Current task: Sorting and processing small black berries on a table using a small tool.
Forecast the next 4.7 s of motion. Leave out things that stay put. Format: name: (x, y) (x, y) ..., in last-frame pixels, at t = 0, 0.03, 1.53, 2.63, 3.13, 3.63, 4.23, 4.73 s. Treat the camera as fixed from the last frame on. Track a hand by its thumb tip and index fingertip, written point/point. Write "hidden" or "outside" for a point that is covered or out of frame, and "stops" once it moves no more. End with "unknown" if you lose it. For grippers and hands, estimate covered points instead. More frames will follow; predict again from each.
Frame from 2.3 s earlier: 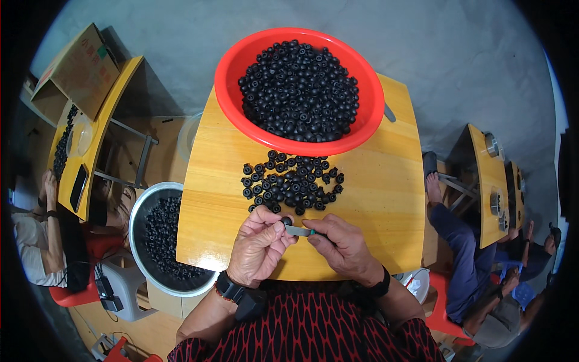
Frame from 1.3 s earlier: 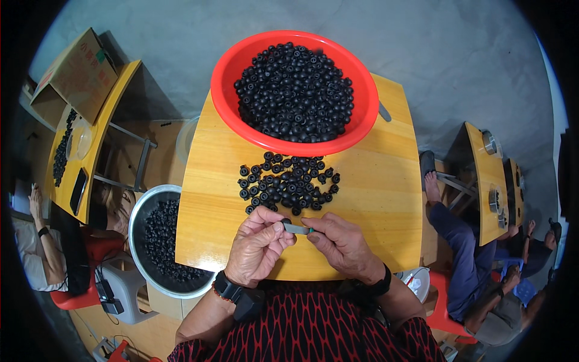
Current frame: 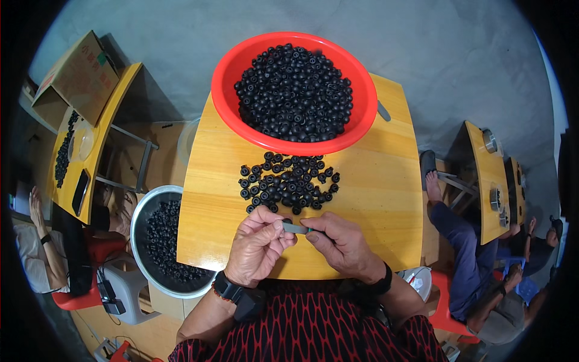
small knife with green handle: (304, 230) (304, 230) (317, 212) (304, 241) (318, 225) (314, 211) (302, 228) (302, 227)
right hand: (310, 237)/(307, 223) (310, 237)/(307, 224) (317, 220)/(314, 206) (298, 239)/(298, 228) (296, 235)/(298, 221) (310, 226)/(307, 207) (307, 236)/(304, 221) (307, 236)/(304, 220)

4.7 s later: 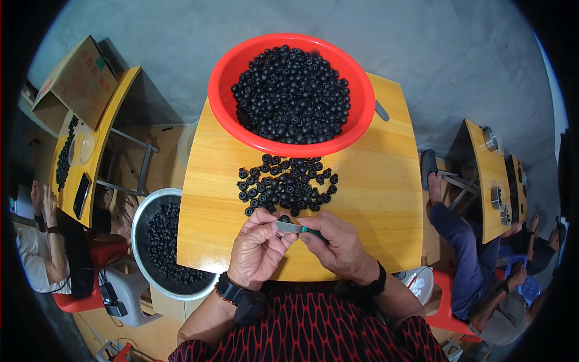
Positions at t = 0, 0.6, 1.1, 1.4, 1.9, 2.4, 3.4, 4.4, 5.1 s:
small knife with green handle: (300, 229) (317, 214) (290, 258) (306, 241) (309, 241) (310, 239) (294, 234) (294, 234) (303, 230)
small black berry: (284, 220) (284, 222) (276, 236) (170, 231) hidden hidden hidden hidden hidden
small black berry: hidden hidden hidden (254, 221) (254, 221) (247, 220) (275, 226) (276, 227) (284, 232)
left hand: (273, 223)/(269, 219) (274, 224)/(273, 218) (267, 232)/(269, 230) (164, 232)/(164, 235) (242, 232)/(237, 227) (247, 227)/(245, 219) (269, 233)/(266, 221) (271, 233)/(265, 223) (273, 231)/(269, 225)
right hand: (305, 237)/(302, 221) (313, 227)/(314, 210) (291, 249)/(288, 241) (298, 245)/(299, 240) (299, 244)/(302, 242) (298, 243)/(301, 240) (299, 243)/(294, 227) (298, 242)/(294, 225) (291, 239)/(292, 227)

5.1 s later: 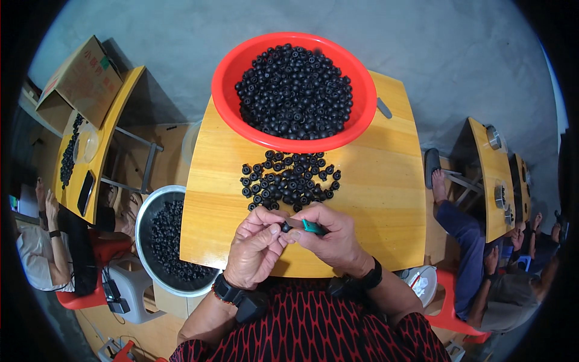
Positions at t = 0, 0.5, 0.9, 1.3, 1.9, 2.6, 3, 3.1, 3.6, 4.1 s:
small knife with green handle: (305, 225) (312, 221) (300, 229) (299, 230) (307, 225) (311, 220) (305, 231) (305, 231) (306, 231) (320, 215)
right hand: (293, 235)/(294, 223) (301, 233)/(300, 217) (303, 238)/(299, 220) (304, 237)/(299, 219) (293, 235)/(296, 222) (312, 226)/(309, 210) (310, 239)/(307, 223) (310, 239)/(306, 223) (311, 238)/(306, 222) (312, 224)/(311, 210)

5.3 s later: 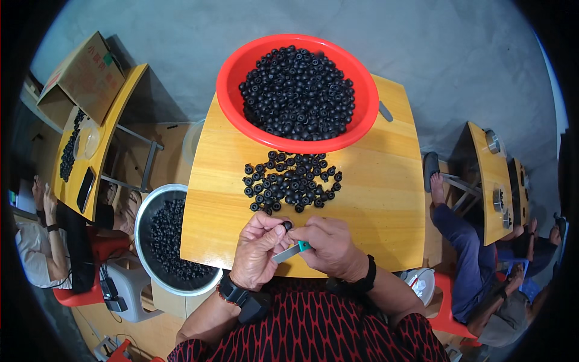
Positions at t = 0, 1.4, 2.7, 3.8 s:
small knife with green handle: (298, 248) (320, 222) (326, 229) (306, 230)
right hand: (298, 244)/(293, 234) (301, 235)/(295, 224) (310, 237)/(315, 224) (310, 237)/(308, 224)

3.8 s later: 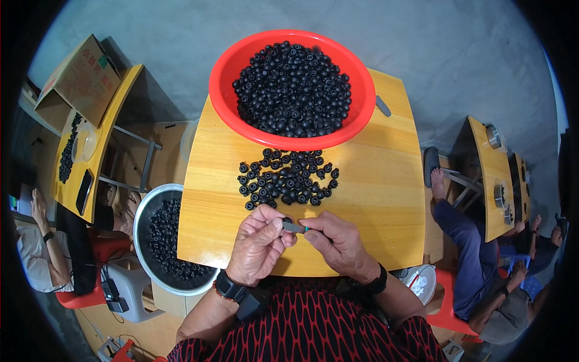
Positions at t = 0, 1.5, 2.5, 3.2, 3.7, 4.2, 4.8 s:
small knife with green handle: (302, 229) (298, 255) (304, 233) (305, 233) (317, 229) (295, 258) (298, 259)
small black berry: (287, 221) (289, 229) (286, 224) (287, 226) (290, 229) (289, 229) (281, 232)
left hand: (275, 221)/(278, 218) (281, 226)/(283, 223) (273, 220)/(275, 220) (275, 220)/(277, 219) (278, 225)/(279, 223) (280, 227)/(278, 227) (272, 228)/(270, 229)
right hand: (307, 235)/(305, 223) (300, 247)/(295, 235) (309, 240)/(310, 226) (310, 239)/(310, 226) (301, 238)/(304, 219) (301, 249)/(292, 234) (299, 250)/(293, 241)

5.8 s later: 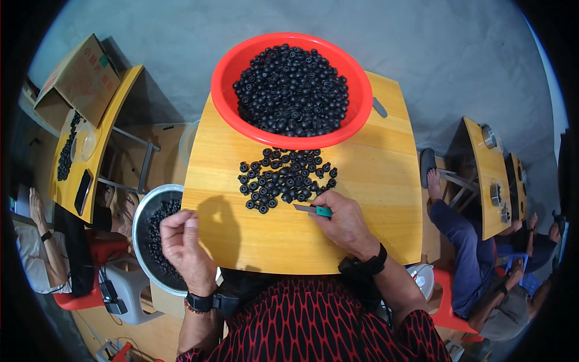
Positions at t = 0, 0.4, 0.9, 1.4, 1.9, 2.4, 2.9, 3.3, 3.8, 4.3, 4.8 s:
small knife with green handle: (316, 210) (318, 207) (318, 214) (314, 219) (312, 229) (309, 224) (303, 225) (303, 225) (303, 227) (315, 216) (305, 235)
small black berry: (310, 204) (307, 208) (302, 214) (296, 218) (295, 217) (291, 216) (289, 216) (290, 217) (290, 219) (286, 223) (292, 222)
left hand: (191, 220)/(187, 216) (282, 224)/(288, 220) (291, 218)/(301, 213) (287, 218)/(291, 216) (286, 217)/(289, 215) (281, 217)/(287, 213) (277, 217)/(280, 215) (278, 218)/(282, 213) (279, 218)/(281, 214) (275, 218)/(281, 216) (283, 218)/(283, 217)
right hand: (315, 213)/(320, 206) (317, 210)/(320, 206) (305, 218)/(309, 215) (303, 223)/(305, 211) (302, 232)/(307, 220) (313, 230)/(311, 220) (307, 231)/(307, 219) (309, 231)/(306, 218) (310, 229)/(307, 218) (314, 227)/(311, 212) (302, 237)/(300, 223)

